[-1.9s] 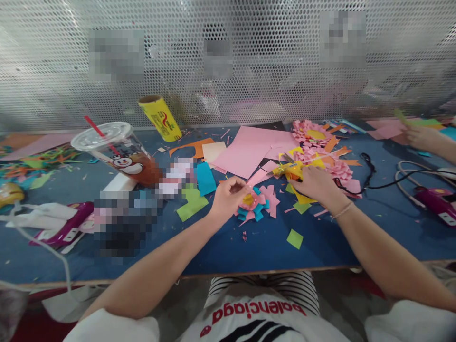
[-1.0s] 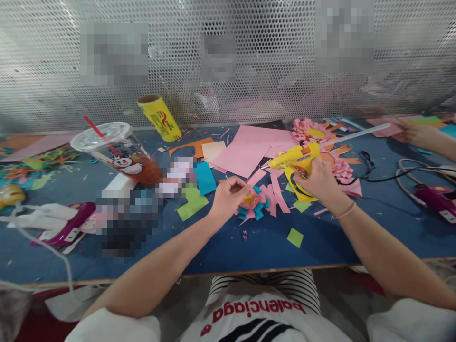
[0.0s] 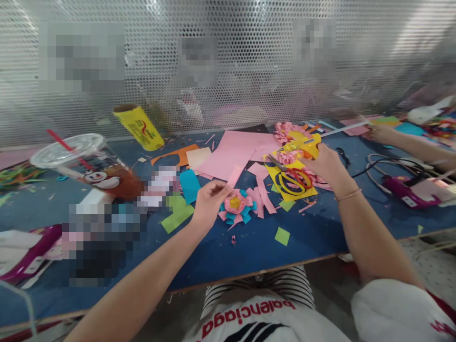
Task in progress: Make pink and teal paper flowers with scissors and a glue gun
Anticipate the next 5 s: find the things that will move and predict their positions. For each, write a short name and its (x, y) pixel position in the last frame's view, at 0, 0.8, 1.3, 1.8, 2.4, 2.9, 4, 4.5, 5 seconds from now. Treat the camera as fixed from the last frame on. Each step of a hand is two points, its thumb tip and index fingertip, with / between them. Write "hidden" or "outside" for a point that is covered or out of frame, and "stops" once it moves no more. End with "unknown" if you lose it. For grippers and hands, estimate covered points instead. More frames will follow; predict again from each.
yellow hot glue gun: (302, 147) (350, 158) stops
pink and teal paper flower: (237, 206) (237, 206) (237, 206) (239, 205) (238, 208) (239, 212) (235, 192) (237, 187) (238, 191)
pink paper strip: (233, 179) (234, 177) (240, 177) (270, 162) (267, 164) (265, 166) (254, 177) (256, 170) (247, 187)
left hand: (233, 186)/(230, 190) (235, 187)/(233, 188) (240, 193)/(237, 194) (235, 204)/(233, 192) (236, 208)/(234, 188) (235, 212)/(235, 193) (232, 194)/(226, 180) (229, 194)/(229, 197) (234, 198)/(231, 200)
right hand: (301, 159)/(312, 152) (322, 157)/(324, 153) (237, 188)/(236, 186) (267, 166)/(267, 169) (265, 169)/(267, 172) (264, 171)/(267, 176) (260, 179)/(251, 174) (265, 181)/(249, 172) (258, 195)/(242, 192)

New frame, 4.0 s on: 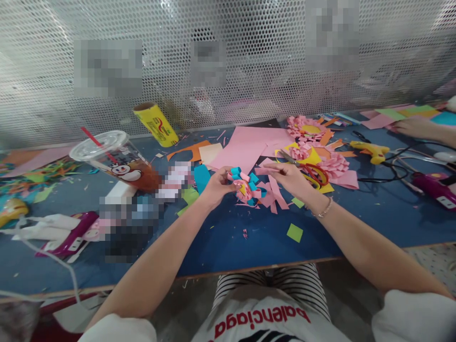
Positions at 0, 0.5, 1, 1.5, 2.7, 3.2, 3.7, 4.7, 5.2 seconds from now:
pink paper strip: (265, 171) (268, 164) (258, 180) hidden hidden hidden hidden hidden hidden
left hand: (243, 188)/(237, 174) (240, 187)/(240, 190) (245, 191)/(242, 194) (246, 189)/(244, 176) (248, 190)/(246, 175) (247, 187)/(240, 179) (247, 188)/(238, 183) (244, 199)/(246, 202) (239, 189)/(239, 189)
right hand: (272, 174)/(261, 169) (277, 174)/(260, 166) (270, 189)/(253, 185) (268, 188)/(258, 186) (269, 186)/(263, 180) (268, 183)/(264, 180) (268, 187)/(266, 183) (267, 199)/(249, 192) (258, 194)/(248, 176)

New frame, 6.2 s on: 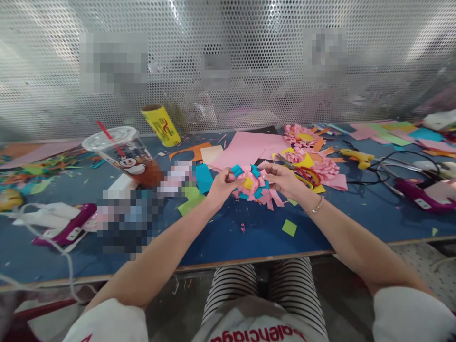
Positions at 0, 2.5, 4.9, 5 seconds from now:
yellow hot glue gun: (360, 158) (360, 158) hidden (363, 144)
pink and teal paper flower: (249, 182) (241, 186) stops
pink paper strip: hidden (274, 191) (252, 192) (252, 190)
left hand: (245, 180)/(238, 177) (232, 182)/(233, 170) (250, 184)/(247, 184) (250, 183)/(247, 184)
right hand: (263, 176)/(261, 170) (289, 159)/(276, 163) unknown

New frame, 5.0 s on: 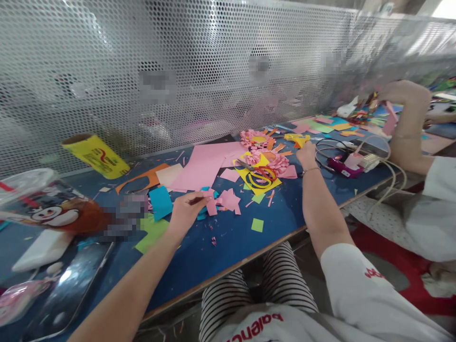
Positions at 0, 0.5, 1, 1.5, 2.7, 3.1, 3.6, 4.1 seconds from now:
yellow hot glue gun: (299, 140) (278, 133) (255, 146) (245, 156) (233, 171) (234, 168) (240, 158) (240, 158)
pink paper strip: (211, 204) (201, 194) (197, 190) (198, 190) (196, 190) (195, 189) (143, 183) (145, 189)
left hand: (211, 198)/(210, 199) (203, 193)/(202, 192) (196, 190)/(193, 193) (198, 191)/(195, 194) (198, 190)/(193, 196) (196, 190)/(193, 196) (157, 183)/(157, 186) (148, 191)/(147, 196)
right hand: (298, 148)/(298, 145) (278, 144)/(278, 139) (251, 155)/(258, 142) (245, 164)/(248, 152) (238, 175)/(238, 169) (240, 173)/(239, 167) (239, 167)/(247, 159) (241, 166)/(249, 159)

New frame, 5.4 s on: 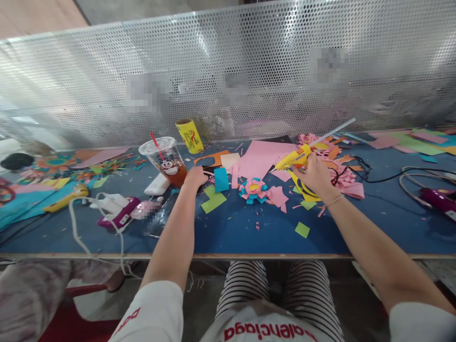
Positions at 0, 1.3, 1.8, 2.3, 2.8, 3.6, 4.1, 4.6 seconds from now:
pink paper strip: (235, 177) (235, 177) (235, 177) (235, 178) (237, 175) (242, 167) (256, 180) (253, 179)
right hand: (293, 166)/(302, 160) (297, 164)/(308, 155) (296, 161)/(306, 152) (294, 163)/(304, 152) (297, 163)/(307, 152) (293, 165)/(304, 153) (290, 165)/(303, 151) unknown

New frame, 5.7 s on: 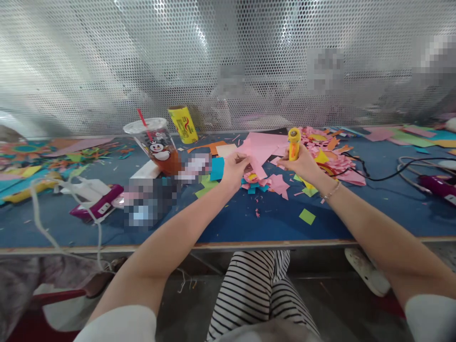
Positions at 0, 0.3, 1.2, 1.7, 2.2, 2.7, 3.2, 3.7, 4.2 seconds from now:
yellow hot glue gun: (294, 143) (300, 134) (294, 139) (293, 139) (294, 138) (298, 137) (289, 168) (307, 170) (307, 170)
pink paper strip: (254, 163) (257, 167) (262, 171) (261, 170) (259, 168) (259, 165) (258, 164) (262, 164) (265, 162)
left hand: (252, 158)/(247, 159) (260, 160)/(252, 162) (261, 166)/(257, 169) (262, 166)/(256, 168) (259, 165)/(255, 167) (262, 162)/(254, 163) (260, 162)/(254, 162) (265, 167)/(257, 163) (265, 167)/(260, 164)
right hand: (277, 162)/(286, 152) (297, 148)/(301, 136) (290, 150)/(297, 146) (291, 151)/(297, 147) (291, 150)/(299, 145) (291, 150)/(302, 142) (289, 163)/(292, 159) (266, 175)/(265, 176) (267, 167)/(271, 171)

